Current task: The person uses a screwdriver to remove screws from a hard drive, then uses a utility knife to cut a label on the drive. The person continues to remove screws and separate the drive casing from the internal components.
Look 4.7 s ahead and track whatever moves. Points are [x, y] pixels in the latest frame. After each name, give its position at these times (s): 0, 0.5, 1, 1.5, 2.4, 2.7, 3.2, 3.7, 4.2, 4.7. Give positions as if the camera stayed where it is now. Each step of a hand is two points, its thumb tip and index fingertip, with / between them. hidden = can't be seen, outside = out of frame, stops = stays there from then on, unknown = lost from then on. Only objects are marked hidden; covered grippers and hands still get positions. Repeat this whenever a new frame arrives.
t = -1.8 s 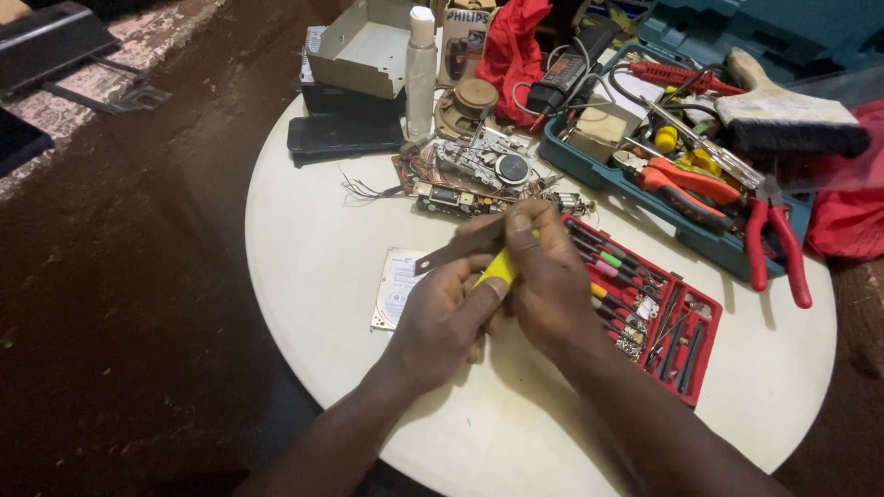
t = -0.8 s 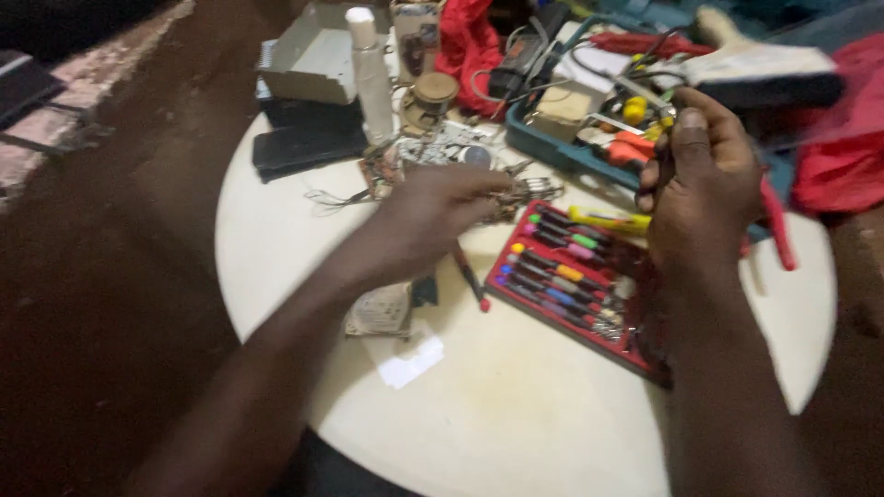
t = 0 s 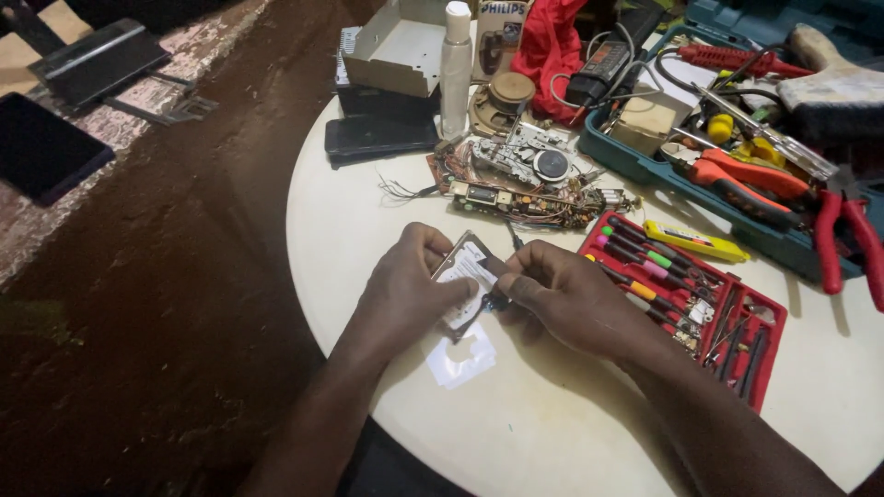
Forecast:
laptop hard drive with white label: [466, 280] [448, 254] [435, 260] [416, 258] [410, 262] [413, 264] [413, 264] [417, 263] [420, 264] [428, 265]
metal utility knife blade: [499, 269] [510, 236] [488, 258] [472, 293] [467, 297] [467, 301] [484, 275] hidden hidden hidden
left hand: [483, 294]/[453, 254] [426, 235]/[438, 227] [433, 260]/[441, 221] [360, 212]/[442, 213] [324, 221]/[435, 225] [342, 219]/[442, 228] [341, 225]/[444, 228] [341, 227]/[447, 223] [335, 230]/[446, 213] [344, 234]/[462, 228]
right hand: [507, 284]/[505, 286] [518, 257]/[502, 253] [503, 265]/[484, 277] [490, 300]/[473, 316] [483, 302]/[477, 324] [477, 303]/[474, 328] [491, 286]/[483, 290] [467, 301]/[464, 284] [457, 331]/[439, 301] [452, 317]/[442, 291]

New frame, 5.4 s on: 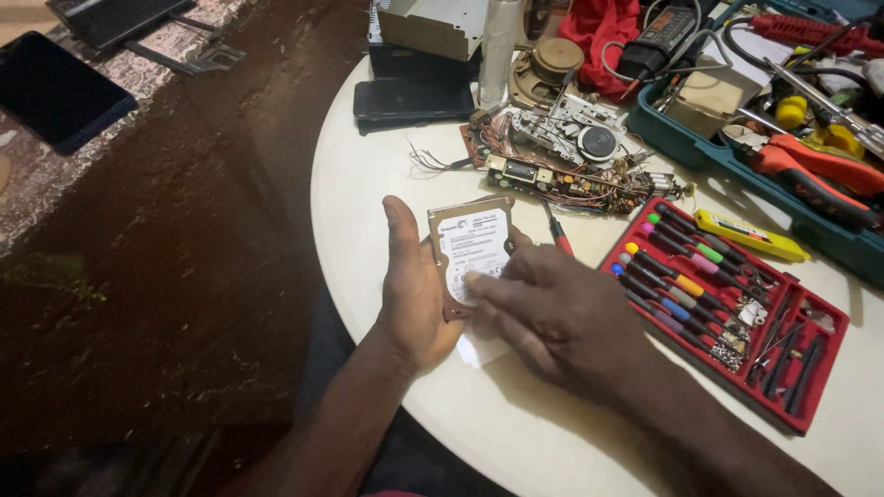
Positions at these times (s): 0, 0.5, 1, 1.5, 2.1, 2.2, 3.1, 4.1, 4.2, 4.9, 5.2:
laptop hard drive with white label: [472, 253] [480, 263] [481, 264] [483, 264] [479, 257] [478, 256] [451, 241] [447, 239] [444, 238] [441, 234] [438, 233]
metal utility knife blade: hidden [536, 234] [541, 230] [531, 253] [488, 342] [488, 339] [468, 364] [464, 366] [464, 366] [465, 363] [504, 279]
left hand: [384, 207]/[518, 213] [391, 200]/[519, 215] [395, 200]/[522, 221] [398, 201]/[528, 218] [391, 202]/[513, 223] [385, 202]/[512, 222] [358, 199]/[484, 214] [355, 197]/[478, 207] [351, 198]/[473, 200] [348, 193]/[469, 193] [342, 198]/[461, 178]
right hand: [491, 313]/[475, 278] [556, 241]/[547, 235] [559, 236]/[552, 228] [547, 261]/[541, 245] [494, 351]/[504, 330] [495, 350]/[495, 329] [472, 378]/[503, 363] [464, 373]/[498, 358] [465, 374]/[500, 363] [466, 374]/[500, 364] [506, 304]/[508, 314]

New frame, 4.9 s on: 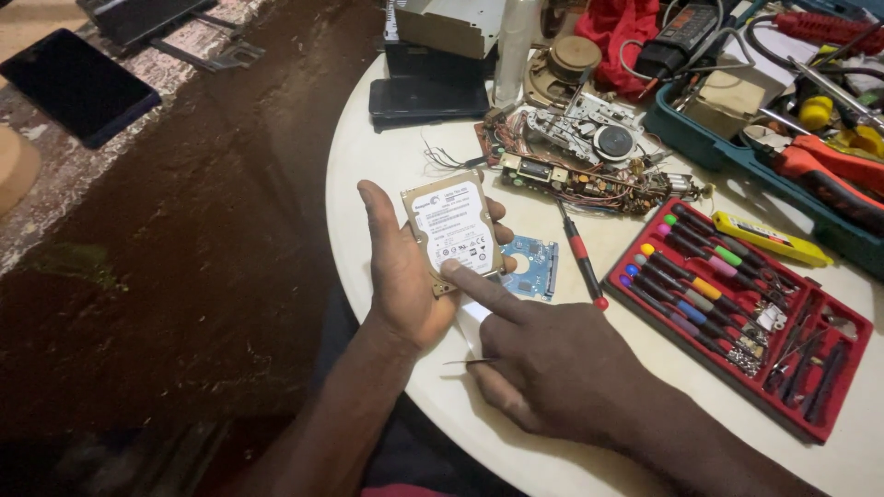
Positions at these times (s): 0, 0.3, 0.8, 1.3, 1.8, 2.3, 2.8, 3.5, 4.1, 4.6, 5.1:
laptop hard drive with white label: [452, 231] [449, 230] [443, 229] [442, 228] [445, 229] [473, 248] [492, 262] [493, 267] [504, 271] [484, 245] [462, 240]
metal utility knife blade: [474, 360] [515, 276] [508, 279] [576, 244] [541, 262] [548, 240] [565, 231] [566, 237] [558, 245] [580, 203] [543, 257]
left hand: [360, 189]/[481, 190] [354, 193]/[473, 175] [366, 190]/[463, 171] [367, 190]/[460, 172] [385, 186]/[461, 175] [412, 195]/[506, 209] [442, 205]/[527, 226] [439, 202]/[533, 229] [434, 201]/[554, 240] [435, 191]/[513, 182] [387, 182]/[495, 186]
right hand: [475, 371]/[510, 362] [516, 302]/[519, 312] [525, 292]/[503, 315] [596, 260]/[569, 234] [573, 277]/[542, 254] [580, 245]/[569, 225] [593, 237]/[591, 212] [595, 240]/[587, 214] [593, 245]/[580, 226] [610, 226]/[579, 246] [569, 274]/[558, 249]

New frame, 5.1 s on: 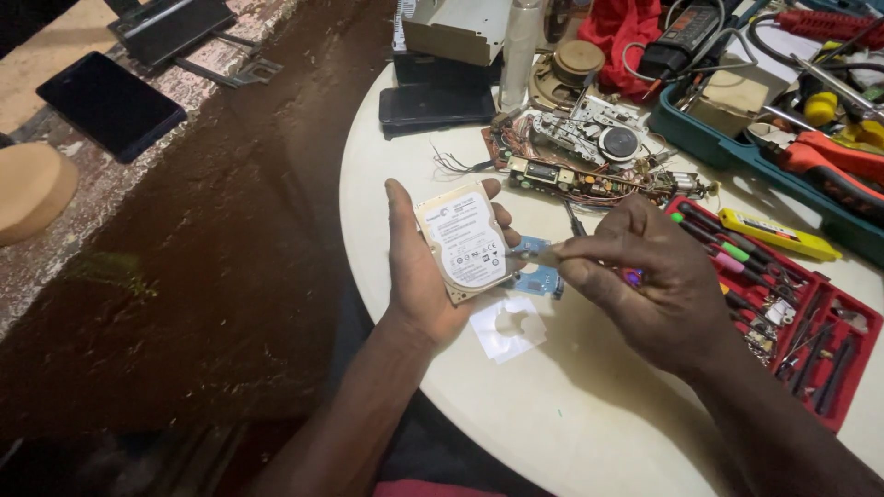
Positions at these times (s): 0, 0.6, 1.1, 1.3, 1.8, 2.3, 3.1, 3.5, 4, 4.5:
laptop hard drive with white label: [464, 240] [444, 226] [442, 231] [441, 233] [446, 239] [462, 244] [474, 252] stops
metal utility knife blade: [544, 255] [554, 257] [521, 303] [525, 313] [526, 299] [524, 290] [524, 301] [531, 277] [498, 241] [477, 260]
left hand: [390, 185]/[496, 187] [380, 191]/[450, 164] [372, 196]/[447, 163] [365, 197]/[449, 166] [372, 198]/[463, 174] [398, 195]/[490, 182] [419, 188]/[515, 200] [409, 189]/[506, 193] [387, 209]/[498, 192] [389, 221]/[490, 196]
right hand: [570, 272]/[558, 247] [584, 249]/[573, 233] [524, 311]/[514, 247] [528, 310]/[508, 246] [550, 297]/[526, 310] [551, 284]/[526, 282] [555, 293]/[518, 286] [559, 284]/[534, 265] [513, 260]/[516, 243] [497, 280]/[489, 272]

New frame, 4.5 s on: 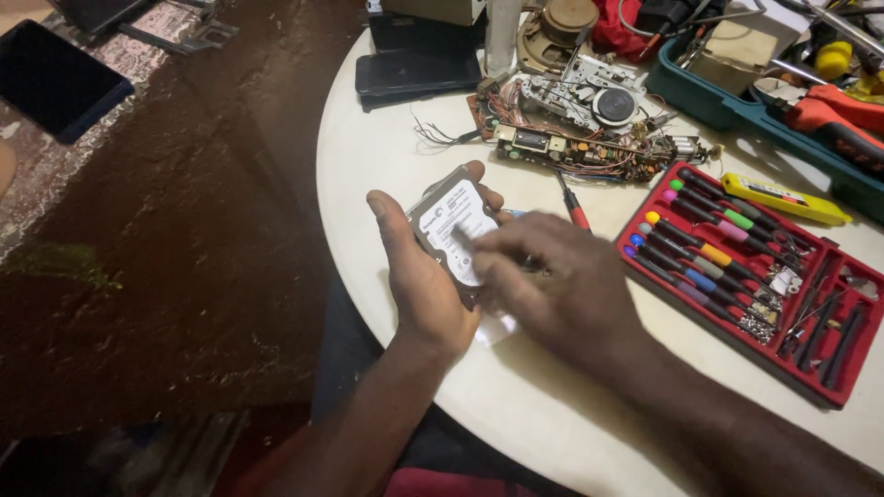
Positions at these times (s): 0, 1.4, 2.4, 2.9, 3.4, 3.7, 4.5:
laptop hard drive with white label: [457, 232] [476, 243] [500, 260] [504, 267] [496, 261] stops
metal utility knife blade: [464, 240] [483, 218] [574, 191] [558, 194] [552, 198] [552, 203] [552, 206]
left hand: [370, 202]/[477, 171] [406, 207]/[505, 187] [416, 198]/[536, 212] [424, 204]/[533, 220] [409, 196]/[542, 222] stops
right hand: [486, 261]/[478, 253] [494, 237]/[491, 226] [513, 217]/[540, 183] [483, 256]/[518, 185] [505, 254]/[505, 166] [495, 276]/[514, 162] [517, 266]/[510, 162]

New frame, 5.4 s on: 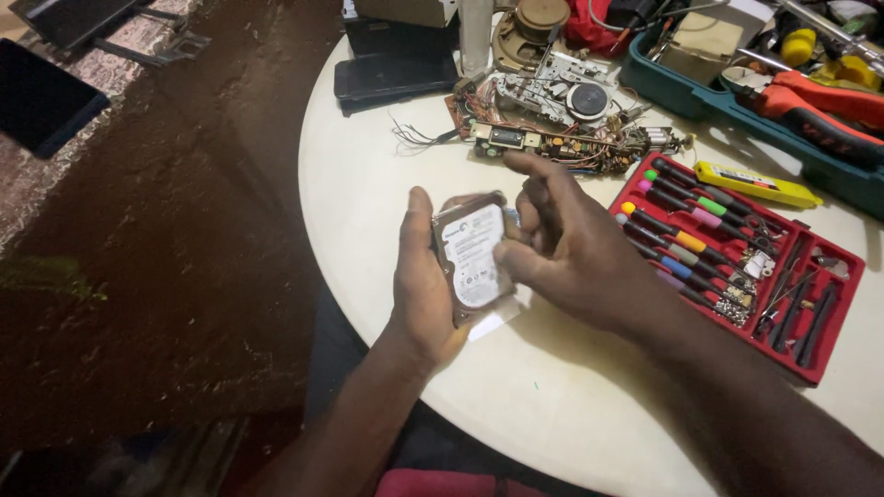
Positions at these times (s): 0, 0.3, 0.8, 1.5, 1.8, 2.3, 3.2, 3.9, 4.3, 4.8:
laptop hard drive with white label: [474, 255] [458, 246] [506, 215] [500, 210] [492, 210] [492, 211] [493, 210] [501, 199] [496, 205] [494, 79]
metal utility knife blade: [539, 202] [518, 256] [581, 190] [577, 190] [569, 192] [566, 194] [565, 194] [579, 188] [572, 191] hidden
left hand: [414, 196]/[497, 202] [418, 190]/[469, 174] [440, 194]/[490, 197] [441, 199]/[491, 194] [435, 198]/[485, 192] [436, 197]/[487, 199] [436, 192]/[483, 204] [450, 208]/[472, 225] [449, 203]/[468, 218] [429, 45]/[517, 30]
right hand: [500, 254]/[503, 163] [468, 300]/[469, 257] [550, 206]/[545, 210] [542, 204]/[540, 208] [532, 208]/[533, 212] [532, 208]/[534, 221] [529, 205]/[540, 227] [541, 200]/[547, 214] [533, 205]/[541, 211] [636, 153]/[597, 154]

